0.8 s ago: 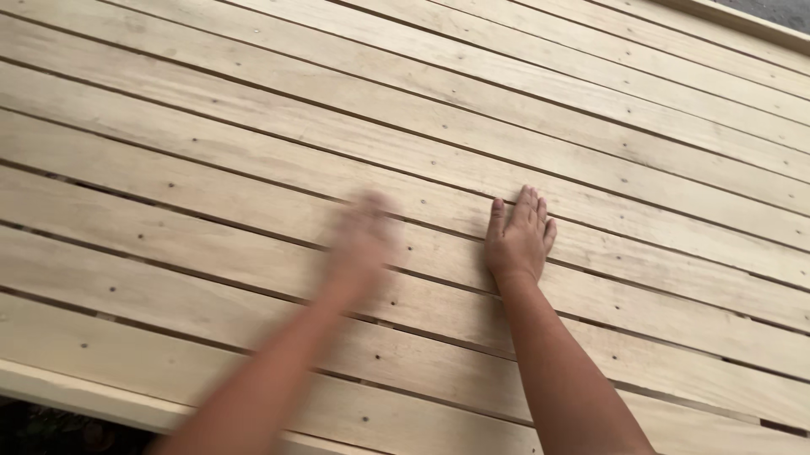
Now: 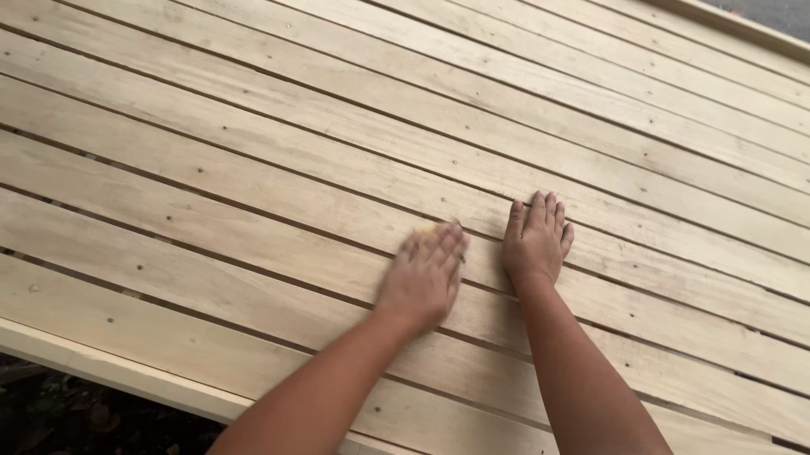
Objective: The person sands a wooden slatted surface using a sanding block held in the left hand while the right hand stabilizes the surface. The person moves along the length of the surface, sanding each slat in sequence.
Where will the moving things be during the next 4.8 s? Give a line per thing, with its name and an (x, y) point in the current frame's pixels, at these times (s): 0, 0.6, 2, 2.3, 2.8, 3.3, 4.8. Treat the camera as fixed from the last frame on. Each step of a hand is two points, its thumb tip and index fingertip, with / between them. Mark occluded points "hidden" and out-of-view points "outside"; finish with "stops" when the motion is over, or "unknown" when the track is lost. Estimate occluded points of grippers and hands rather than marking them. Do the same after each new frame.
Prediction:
yellow folded sandpaper block: (430, 243) (388, 258) (230, 237) (317, 268) (114, 225) (408, 412) (299, 283)
left hand: (435, 260)/(440, 224) (391, 280)/(396, 243) (237, 259)/(248, 220) (318, 304)/(332, 260) (144, 250)/(156, 213) (394, 429)/(421, 394) (286, 305)/(310, 275)
right hand: (516, 204)/(542, 192) (457, 234)/(493, 205) (433, 248)/(451, 230) (459, 264)/(450, 244) (455, 260)/(455, 244) (459, 260)/(450, 247) (405, 242)/(435, 232)

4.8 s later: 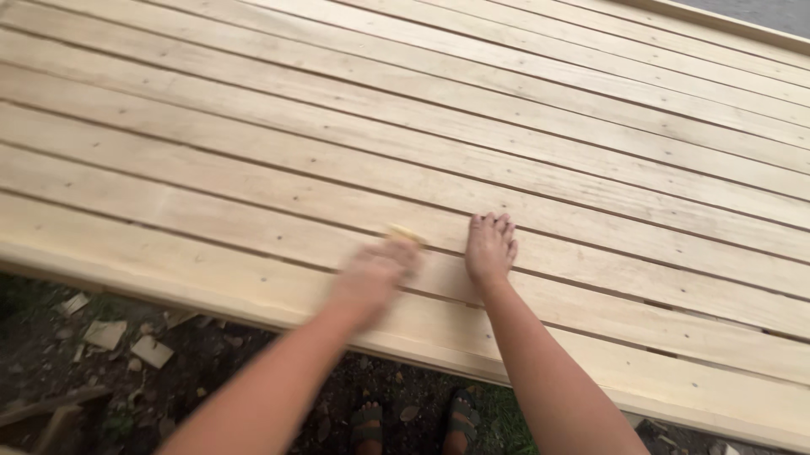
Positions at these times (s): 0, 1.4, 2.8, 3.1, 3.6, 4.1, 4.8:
yellow folded sandpaper block: (402, 245) (316, 163) (252, 85) (214, 102) (233, 133) stops
left hand: (390, 266)/(405, 242) (325, 187)/(322, 158) (262, 109)/(278, 106) (238, 134)/(238, 108) (286, 127)/(273, 75) (277, 133)/(264, 87) (273, 141)/(263, 96)
right hand: (475, 213)/(493, 207) (491, 216)/(502, 205) (379, 164)/(419, 161) (378, 164)/(419, 160) (370, 115)/(421, 88) (368, 116)/(422, 90) (367, 122)/(422, 95)

